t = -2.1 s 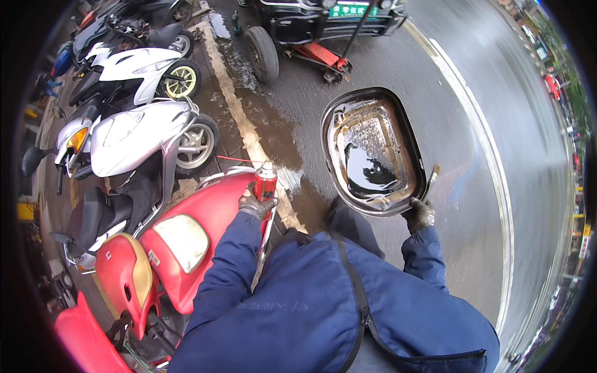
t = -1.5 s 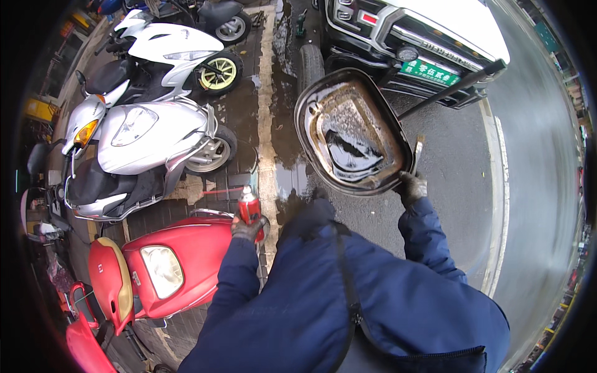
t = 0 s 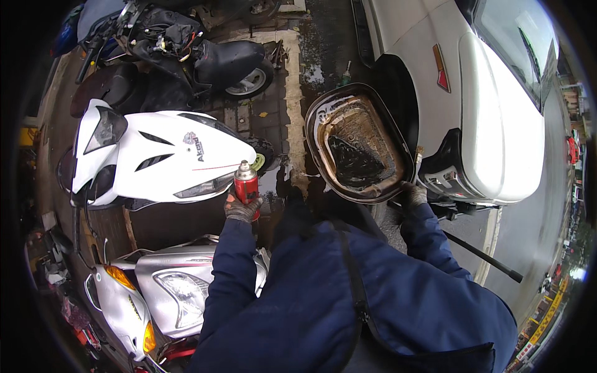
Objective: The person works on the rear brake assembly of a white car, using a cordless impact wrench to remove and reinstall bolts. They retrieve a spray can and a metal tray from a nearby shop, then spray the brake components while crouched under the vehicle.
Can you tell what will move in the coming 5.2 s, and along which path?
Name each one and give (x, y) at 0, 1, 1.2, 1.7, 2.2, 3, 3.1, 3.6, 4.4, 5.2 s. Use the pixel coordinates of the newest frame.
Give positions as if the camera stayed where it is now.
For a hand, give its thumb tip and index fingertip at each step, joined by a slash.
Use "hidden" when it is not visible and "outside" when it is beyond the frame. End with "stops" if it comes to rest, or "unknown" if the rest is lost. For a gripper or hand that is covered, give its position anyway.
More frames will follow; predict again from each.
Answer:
red spray can with straw: (246, 187) (244, 23) (271, 14) (315, 27) (326, 52) (350, 61) (354, 61) (362, 60) (359, 55) (364, 58)
oily metal tray: (357, 143) (327, 34) (338, 30) (362, 62) (357, 100) (367, 102) (369, 103) (373, 111) (375, 103) (375, 103)
small cleaning brush: (416, 168) (377, 61) (382, 62) (384, 100) (365, 136) (368, 132) (369, 133) (372, 140) (377, 105) (391, 109)
left hand: (262, 203)/(243, 184) (252, 32)/(246, 21) (275, 23)/(272, 12) (315, 31)/(311, 27) (320, 58)/(327, 52) (346, 67)/(352, 62) (349, 67)/(356, 61) (358, 67)/(365, 60) (355, 63)/(362, 55) (360, 65)/(366, 58)
right hand: (402, 184)/(404, 178) (362, 68)/(364, 68) (360, 65)/(364, 66) (366, 96)/(371, 99) (350, 129)/(354, 133) (357, 126)/(360, 129) (358, 127)/(362, 130) (363, 134)/(364, 137) (375, 106)/(378, 106) (385, 113)/(388, 114)

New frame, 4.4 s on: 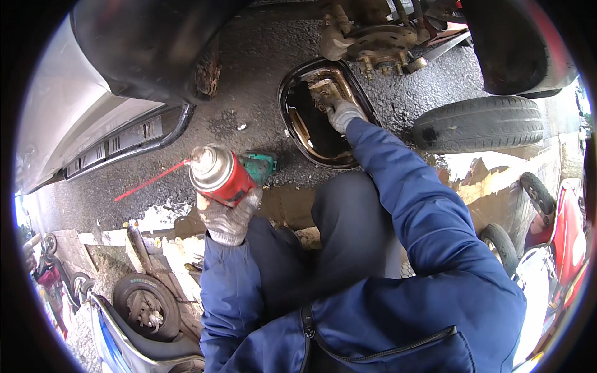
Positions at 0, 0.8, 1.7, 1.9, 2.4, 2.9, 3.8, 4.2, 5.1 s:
red spray can with straw: (224, 177) (228, 151) (228, 151) (228, 152) (223, 151) (221, 155) (221, 173) (225, 157) (226, 155)
small cleaning brush: (326, 105) (401, 101) (401, 94) (404, 94) (404, 93) (329, 114) (320, 105) (386, 67) (413, 42)
left hand: (256, 194)/(221, 165) (258, 172)/(226, 143) (256, 168)/(225, 142) (256, 169)/(223, 142) (251, 170)/(217, 141) (249, 175)/(217, 146) (250, 190)/(216, 159) (251, 175)/(220, 147) (253, 172)/(221, 143)
right hand: (330, 110)/(326, 103) (416, 124)/(413, 112) (415, 110)/(412, 100) (418, 114)/(416, 103) (415, 109)/(415, 99) (339, 117)/(337, 111) (330, 110)/(330, 107) (416, 91)/(408, 78) (437, 56)/(430, 47)

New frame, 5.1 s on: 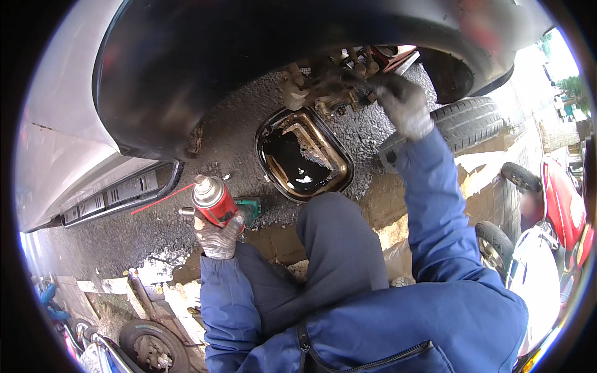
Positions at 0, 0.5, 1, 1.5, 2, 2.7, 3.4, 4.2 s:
red spray can with straw: (216, 203) (224, 208) (298, 200) (337, 142) (315, 142) (280, 179) (271, 187) (276, 119)
small cleaning brush: (359, 82) (325, 174) (328, 178) (330, 184) stops
left hand: (241, 216)/(211, 193) (250, 223)/(221, 197) (308, 237)/(299, 189) (312, 206)/(296, 173) (307, 208)/(293, 174) (300, 203)/(280, 169) (286, 208)/(267, 179) (288, 132)/(276, 110)
right hand: (381, 89)/(375, 82) (335, 181)/(333, 179) (312, 221)/(301, 154) (319, 126)/(329, 86) (300, 122)/(315, 82) (305, 150)/(314, 122) (344, 84)/(347, 77) (369, 85)/(364, 83)

